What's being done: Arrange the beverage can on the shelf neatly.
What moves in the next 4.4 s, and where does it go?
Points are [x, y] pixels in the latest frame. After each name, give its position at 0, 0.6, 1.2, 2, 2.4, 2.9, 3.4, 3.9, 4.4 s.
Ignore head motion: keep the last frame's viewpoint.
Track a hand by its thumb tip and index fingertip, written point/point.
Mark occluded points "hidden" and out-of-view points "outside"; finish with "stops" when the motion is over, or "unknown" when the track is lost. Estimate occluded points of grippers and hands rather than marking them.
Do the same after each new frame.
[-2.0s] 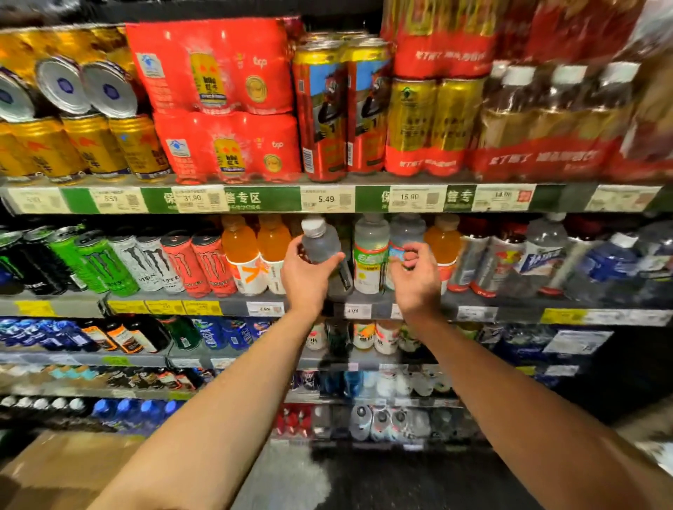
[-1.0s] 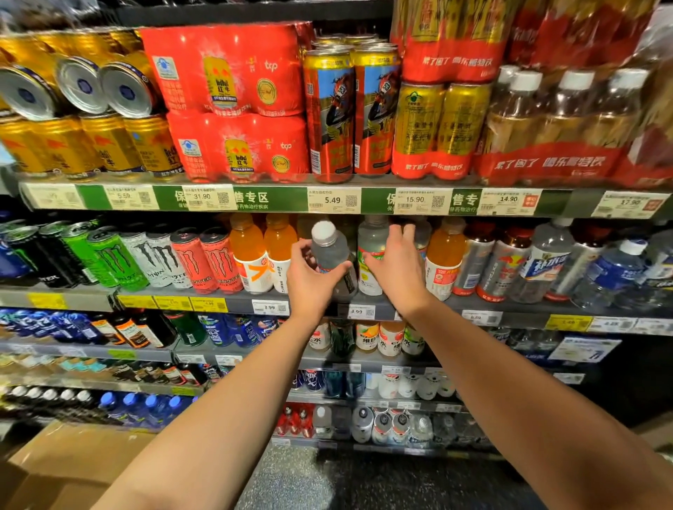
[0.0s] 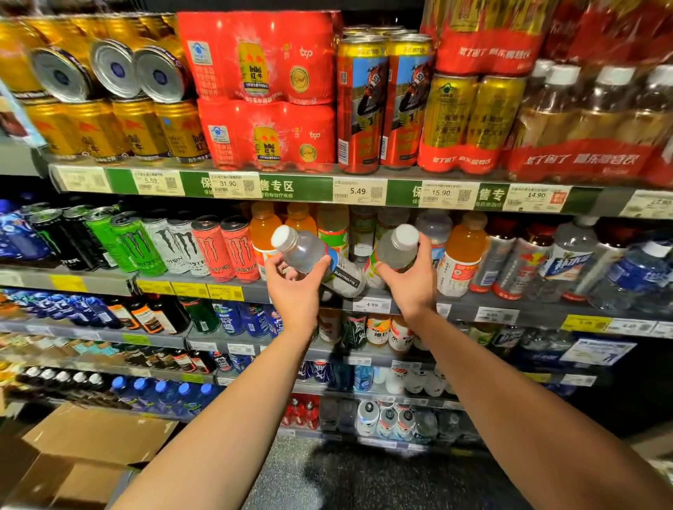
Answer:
clear electrolyte bottle with blue and white label: [319, 261] [311, 273] [351, 266] [394, 249] stops
clear electrolyte bottle with green and white label: [393, 256] [361, 248] [367, 235] stops
left hand: [327, 257]/[293, 253] [317, 276]/[286, 256] [360, 277]/[330, 251] [415, 251]/[378, 227] [415, 248]/[380, 225] [405, 252]/[385, 242] [398, 259]/[383, 249] [397, 265]/[382, 260] [399, 271]/[383, 265]
right hand: [376, 263]/[407, 235] [354, 243]/[364, 242] [405, 250]/[401, 241] [432, 261]/[431, 256] [436, 263]/[433, 259] [441, 279]/[435, 271] [457, 255]/[492, 240] [452, 252]/[486, 234] [460, 267]/[491, 250]

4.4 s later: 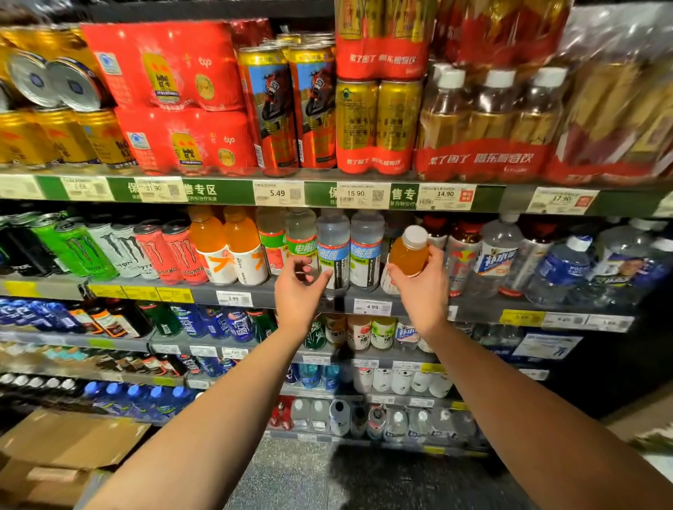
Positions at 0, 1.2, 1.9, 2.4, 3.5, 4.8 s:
clear electrolyte bottle with blue and white label: [333, 250] [333, 250] [333, 250] [334, 246] [366, 250] [366, 250]
clear electrolyte bottle with green and white label: [302, 242] [302, 242] [302, 242] [302, 242] [303, 243] [333, 250]
clear electrolyte bottle with blue and white label: [366, 250] [375, 244] [399, 250] stops
orange drink bottle with red and white label: [406, 260] [463, 278] [465, 276] [435, 272] [436, 272] [407, 277]
left hand: [330, 270]/[313, 264] [388, 258]/[359, 246] [412, 262]/[382, 247] [351, 255]/[318, 253] [324, 260]/[288, 253] [306, 251]/[276, 246]
right hand: [390, 265]/[421, 248] [454, 278]/[489, 271] [454, 277]/[485, 269] [426, 273]/[459, 263] [424, 270]/[454, 263] [394, 271]/[425, 263]

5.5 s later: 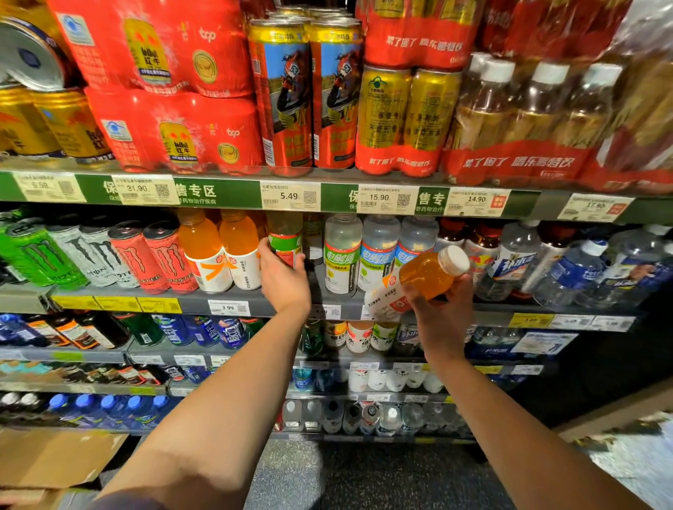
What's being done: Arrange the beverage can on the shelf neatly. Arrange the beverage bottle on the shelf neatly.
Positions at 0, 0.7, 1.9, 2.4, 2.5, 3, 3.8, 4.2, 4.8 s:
orange drink bottle with red and white label: [419, 282] [415, 282] [270, 255] [268, 249] [270, 249] [269, 251] [277, 255] stops
clear electrolyte bottle with green and red label: [285, 240] [306, 252] [312, 248] stops
left hand: [301, 253]/[269, 240] [310, 275]/[295, 247] [211, 245]/[175, 222] [209, 247]/[179, 225] [209, 246]/[177, 224] [207, 249]/[172, 226] [366, 300]/[339, 273] [455, 296]/[426, 267] [534, 285]/[507, 258]
right hand: [407, 281]/[436, 273] [405, 280]/[431, 276] [247, 269]/[279, 246] [249, 254]/[286, 231] [249, 255]/[285, 233] [262, 258]/[286, 230] [399, 295]/[414, 269] [465, 295]/[482, 274] [544, 275]/[565, 262]

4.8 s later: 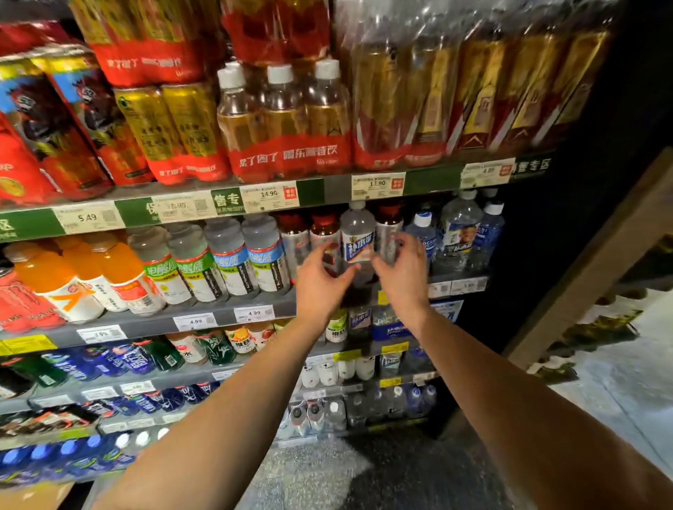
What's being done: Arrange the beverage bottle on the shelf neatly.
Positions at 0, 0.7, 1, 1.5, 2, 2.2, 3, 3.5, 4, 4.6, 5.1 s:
cloudy sports drink bottle with white cap and blue lettering: [359, 242] [363, 240] [365, 239] [369, 246] [355, 263] [339, 266] [343, 269] [403, 252] [412, 242] [415, 237] [418, 219]
silver Red Bull bottle with red cap: [388, 234] [389, 237] [395, 240] [405, 244] [407, 247] [394, 246] [363, 241] [377, 227] stops
left hand: [358, 263]/[337, 242] [376, 246]/[345, 223] [378, 244]/[350, 225] [390, 258]/[349, 225] [372, 269]/[336, 251] [352, 268]/[318, 256] [349, 270]/[321, 260] [410, 255]/[369, 240] [418, 240]/[376, 223] [408, 237]/[381, 222] [439, 251]/[421, 226]
right hand: [372, 252]/[393, 237] [380, 246]/[399, 223] [385, 245]/[407, 221] [388, 260]/[408, 224] [388, 264]/[406, 232] [375, 260]/[392, 235] [352, 256]/[367, 236] [421, 249]/[422, 247] [451, 248]/[447, 247] [457, 231]/[480, 206] [449, 237]/[480, 208]

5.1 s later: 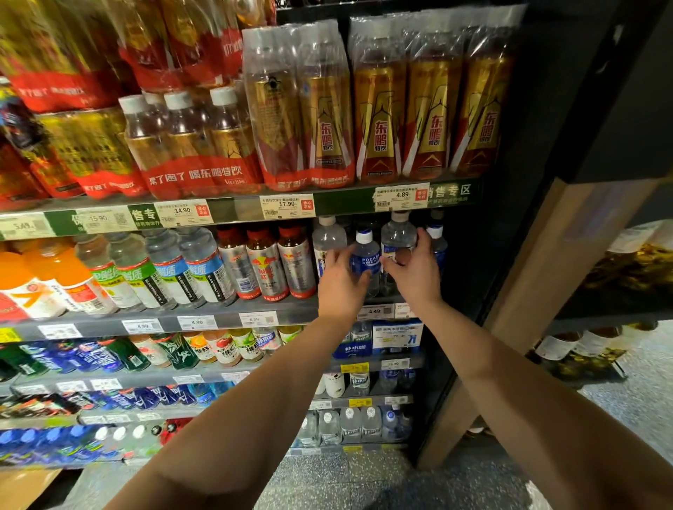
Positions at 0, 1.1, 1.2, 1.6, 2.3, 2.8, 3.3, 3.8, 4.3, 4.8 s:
Pocari Sweat bottle with blue label: [365, 260] [370, 259] [371, 259] [347, 259] [316, 274] [295, 273] [273, 276] [288, 279] [373, 272] [409, 251]
clear sports drink bottle with a face on the label: [397, 247] [424, 267] [425, 270] [403, 262] [368, 255] stops
left hand: [368, 272]/[353, 246] [384, 269]/[354, 247] [385, 269]/[358, 246] [364, 264]/[330, 246] [329, 281]/[294, 259] [310, 281]/[279, 261] [287, 283]/[255, 260] [302, 287]/[273, 262] [388, 286]/[359, 256] [385, 270]/[375, 257]
right hand: [382, 258]/[419, 230] [406, 276]/[444, 252] [409, 276]/[444, 252] [390, 267]/[422, 239] [363, 254]/[378, 235] [319, 266]/[337, 244] [309, 261]/[341, 251] [317, 270]/[347, 255] [381, 295]/[392, 265] [389, 265]/[423, 246]

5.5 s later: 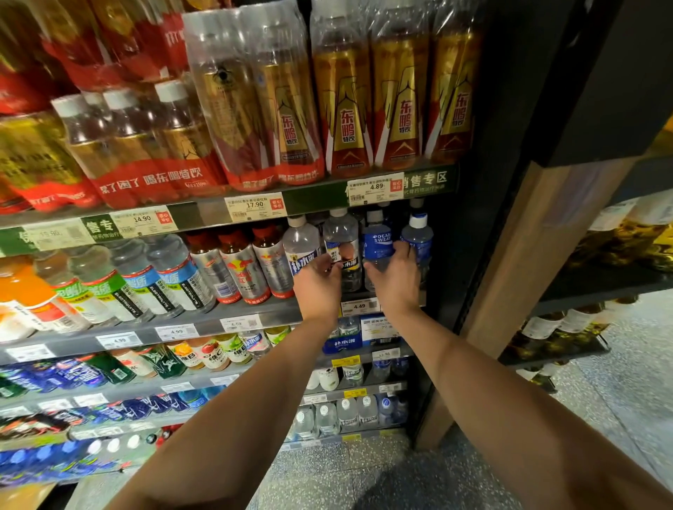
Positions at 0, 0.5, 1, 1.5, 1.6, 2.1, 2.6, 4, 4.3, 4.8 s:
clear bottle with pale pink and blue label: [253, 342] [253, 342] [253, 342] [253, 342] [253, 342] [253, 342] [253, 342] [255, 346] [233, 357] [211, 374]
yellow-green drink bottle with white cap: [278, 335] [278, 335] [278, 335] [278, 335] [278, 335] [278, 335] [278, 335] [277, 339] [274, 339] [251, 341]
left hand: [335, 264]/[328, 256] [336, 269]/[328, 256] [332, 271]/[328, 258] [303, 316]/[299, 300] [282, 335]/[277, 323] [228, 408]/[224, 393] [256, 373]/[246, 358] [257, 367]/[243, 339] [237, 369]/[217, 351] [210, 384]/[195, 368]
right hand: [367, 263]/[393, 247] [371, 271]/[392, 247] [372, 275]/[395, 251] [334, 311]/[344, 285] [315, 325]/[322, 301] [261, 384]/[275, 364] [277, 363]/[295, 342] [264, 353]/[282, 334] [257, 348]/[278, 333] [236, 337]/[255, 345]

